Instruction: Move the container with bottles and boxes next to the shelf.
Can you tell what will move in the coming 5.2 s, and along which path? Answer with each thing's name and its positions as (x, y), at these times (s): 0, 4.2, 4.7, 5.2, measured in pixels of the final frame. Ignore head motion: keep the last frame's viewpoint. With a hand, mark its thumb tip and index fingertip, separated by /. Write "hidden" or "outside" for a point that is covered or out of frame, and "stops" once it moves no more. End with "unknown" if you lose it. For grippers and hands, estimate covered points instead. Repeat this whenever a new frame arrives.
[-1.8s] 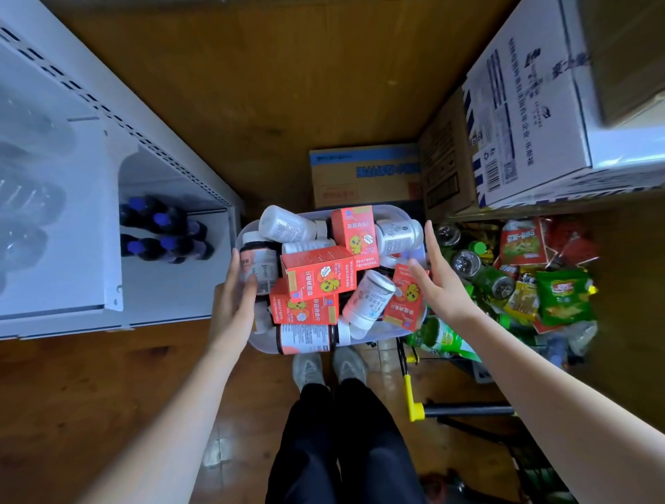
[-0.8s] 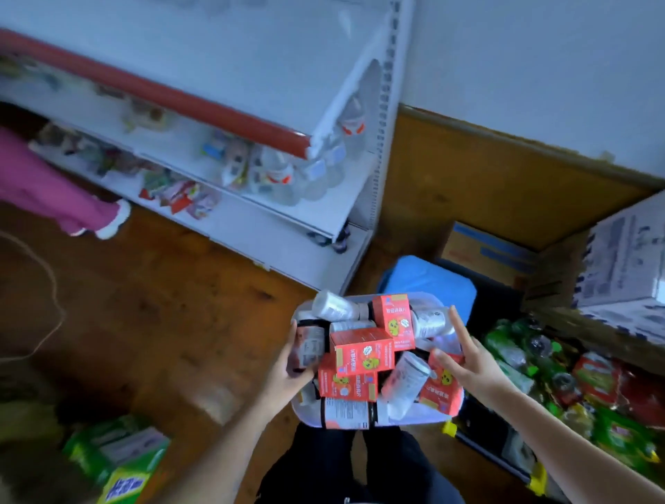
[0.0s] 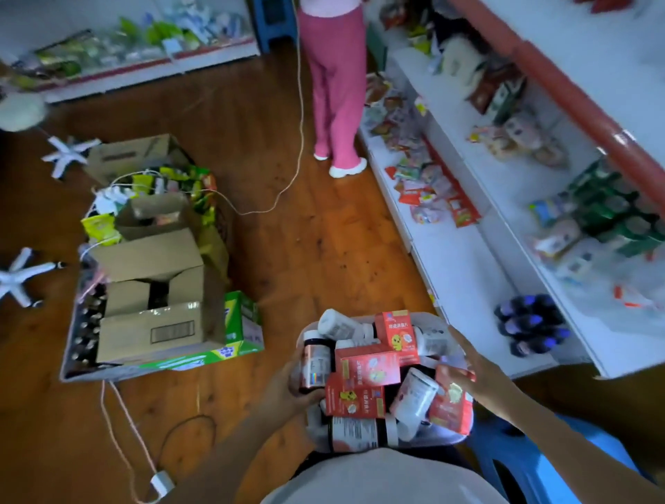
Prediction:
clear plastic container: (384, 382) hidden outside outside
red box with yellow cartoon: (368, 366) hidden outside outside
red box with yellow cartoon: (397, 337) hidden outside outside
red box with yellow cartoon: (355, 399) hidden outside outside
red box with yellow cartoon: (452, 400) hidden outside outside
white bottle: (414, 396) hidden outside outside
dark bottle with white cap and pink-white label: (361, 432) hidden outside outside

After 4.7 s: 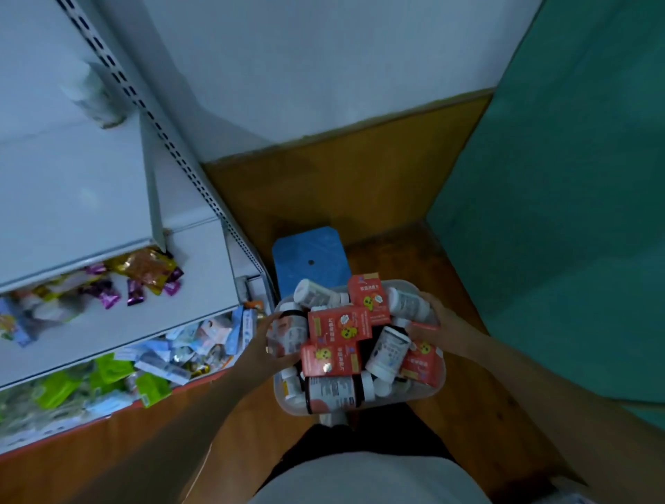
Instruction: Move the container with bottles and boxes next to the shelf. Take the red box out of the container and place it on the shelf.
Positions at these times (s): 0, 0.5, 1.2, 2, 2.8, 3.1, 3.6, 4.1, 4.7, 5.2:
clear plastic container: (357, 347) (325, 258) (308, 245) (315, 246) (315, 246) (315, 246) (315, 246) (315, 246) hidden hidden
red box with yellow cartoon: (340, 324) (309, 243) (298, 235) (297, 228) (292, 230) (276, 223) (233, 272) outside outside outside
red box with yellow cartoon: (369, 298) (327, 226) (314, 220) (314, 212) (313, 213) (311, 196) (264, 210) (36, 447) outside outside
red box with yellow cartoon: (330, 357) (310, 266) (298, 252) (300, 251) (300, 251) (300, 251) (300, 251) (300, 251) hidden hidden
red box with yellow cartoon: (420, 354) (372, 254) (352, 244) (353, 243) (353, 243) (353, 243) (353, 243) (353, 243) hidden hidden
white bottle: (389, 352) (349, 255) (331, 244) (333, 244) (333, 244) (333, 244) (333, 244) (333, 244) hidden hidden
dark bottle with white cap and pink-white label: (338, 392) (319, 286) (305, 268) (308, 268) (308, 268) (308, 268) (308, 268) (308, 268) hidden hidden
left hand: (306, 355)/(284, 315) (289, 262)/(264, 252) (282, 246)/(262, 241) (277, 226)/(266, 224) (285, 233)/(277, 229) (271, 224)/(258, 224) (226, 280)/(213, 280) outside outside unknown
right hand: (402, 333)/(405, 300) (360, 236)/(361, 213) (338, 226)/(341, 209) (317, 203)/(325, 185) (314, 215)/(312, 204) (310, 201)/(309, 187) (264, 213)/(265, 193) (50, 437)/(40, 403) outside outside

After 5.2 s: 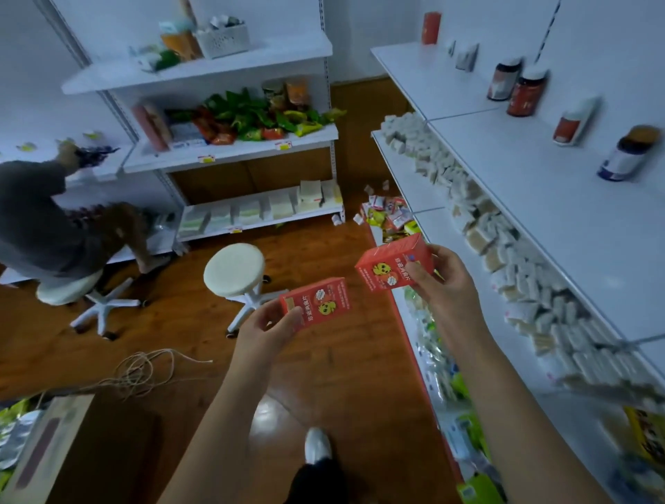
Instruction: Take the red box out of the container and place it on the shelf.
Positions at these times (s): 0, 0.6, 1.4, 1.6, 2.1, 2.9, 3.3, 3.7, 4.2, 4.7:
red box with yellow cartoon: (316, 302) (309, 158) (359, 65) (367, 56) (391, 25) (414, 33) (411, 32) (411, 32) hidden hidden
red box with yellow cartoon: (394, 263) (359, 120) (400, 45) (405, 35) (424, 18) (434, 32) (432, 34) (432, 34) hidden hidden
left hand: (303, 306)/(292, 302) (300, 153)/(295, 159) (354, 62)/(350, 71) (362, 52)/(359, 60) (390, 22)/(390, 18) (410, 40)/(417, 31) (393, 40)/(397, 30) (395, 68)/(404, 57) (391, 128)/(403, 123) (438, 257)/(456, 263)
right hand: (406, 264)/(419, 247) (365, 117)/(381, 115) (404, 41)/(415, 46) (408, 30)/(419, 35) (426, 18)/(437, 13) (425, 45)/(436, 39) (421, 28)/(436, 23) (418, 21)/(438, 17) (400, 80)/(423, 83) (455, 249)/(477, 299)

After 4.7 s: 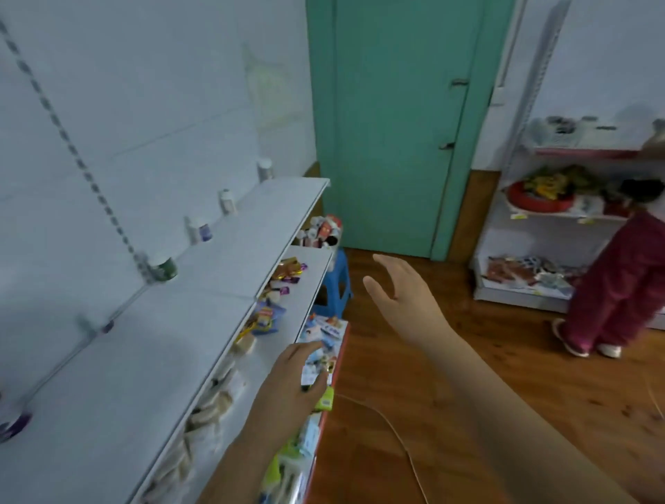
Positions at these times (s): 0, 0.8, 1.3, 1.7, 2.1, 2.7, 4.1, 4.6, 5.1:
red box with yellow cartoon: hidden (325, 232) (325, 232) (325, 232) (325, 232) (325, 232) (338, 190) (366, 213) (371, 246)
red box with yellow cartoon: hidden (334, 221) (334, 221) (334, 221) (334, 221) (334, 221) (327, 161) (344, 179) (326, 226)
left hand: (325, 368)/(325, 342) (383, 213)/(378, 203) (377, 190)/(371, 184) (357, 188)/(349, 186) (337, 204)/(329, 208) (335, 226)/(321, 230) (343, 186)/(334, 188) (369, 203)/(364, 211) (366, 232)/(370, 248)
right hand: (365, 276)/(375, 253) (412, 162)/(418, 156) (396, 149)/(398, 147) (363, 142)/(363, 141) (347, 177)/(343, 173) (340, 219)/(328, 214) (334, 158)/(322, 152) (356, 172)/(331, 172) (325, 206)/(320, 232)

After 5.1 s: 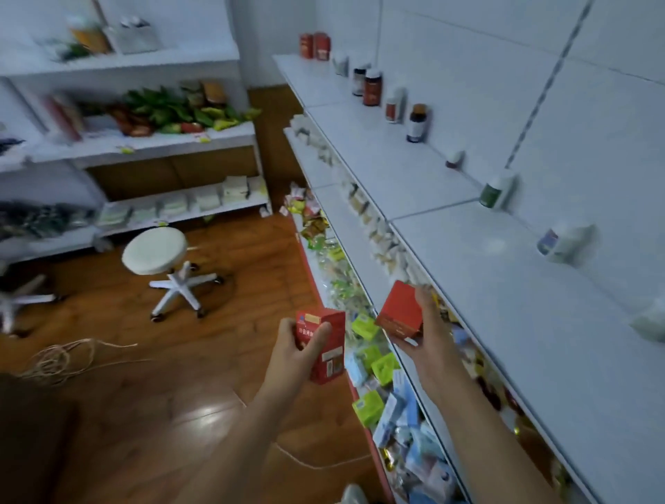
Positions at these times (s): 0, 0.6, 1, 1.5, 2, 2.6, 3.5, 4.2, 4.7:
red box with yellow cartoon: (320, 344) (271, 228) (244, 150) (259, 108) (263, 61) (274, 36) (291, 39) (285, 28) hidden
red box with yellow cartoon: (403, 312) (326, 213) (296, 138) (300, 94) (300, 54) (298, 36) (306, 44) (297, 31) hidden
left hand: (328, 326)/(315, 326) (278, 213)/(272, 216) (255, 143)/(248, 143) (266, 103)/(263, 103) (267, 56)/(265, 59) (279, 35)/(278, 32) (293, 48)/(296, 41) (292, 48)/(294, 42) (298, 92)/(309, 83)
right hand: (412, 286)/(400, 294) (338, 193)/(325, 208) (307, 122)/(303, 137) (312, 85)/(307, 95) (315, 49)/(303, 56) (296, 42)/(306, 41) (303, 55)/(314, 58) (312, 37)/(321, 33) (310, 56)/(323, 57)

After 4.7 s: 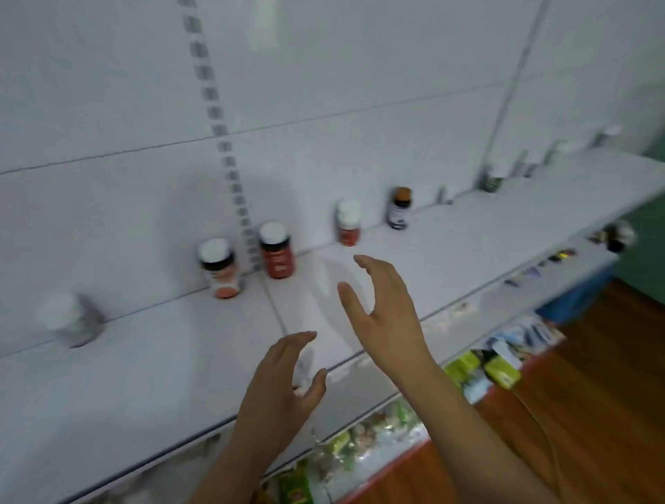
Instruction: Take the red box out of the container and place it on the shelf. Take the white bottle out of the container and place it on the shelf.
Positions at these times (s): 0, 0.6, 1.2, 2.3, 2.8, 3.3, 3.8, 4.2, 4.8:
white bottle: hidden hidden hidden (618, 231) (618, 231) (618, 231) (618, 231) (618, 229) outside
dark bottle with white cap and pink-white label: hidden hidden hidden (618, 243) (618, 243) (618, 243) (618, 243) (618, 240) outside
left hand: (324, 371)/(317, 334) (628, 408)/(634, 374) outside outside outside (653, 215)/(633, 217) (630, 240)/(612, 236) (628, 241)/(607, 236) outside
right hand: (342, 283)/(354, 255) outside outside outside outside outside/(650, 192) (627, 228)/(618, 231) (627, 227)/(613, 223) outside

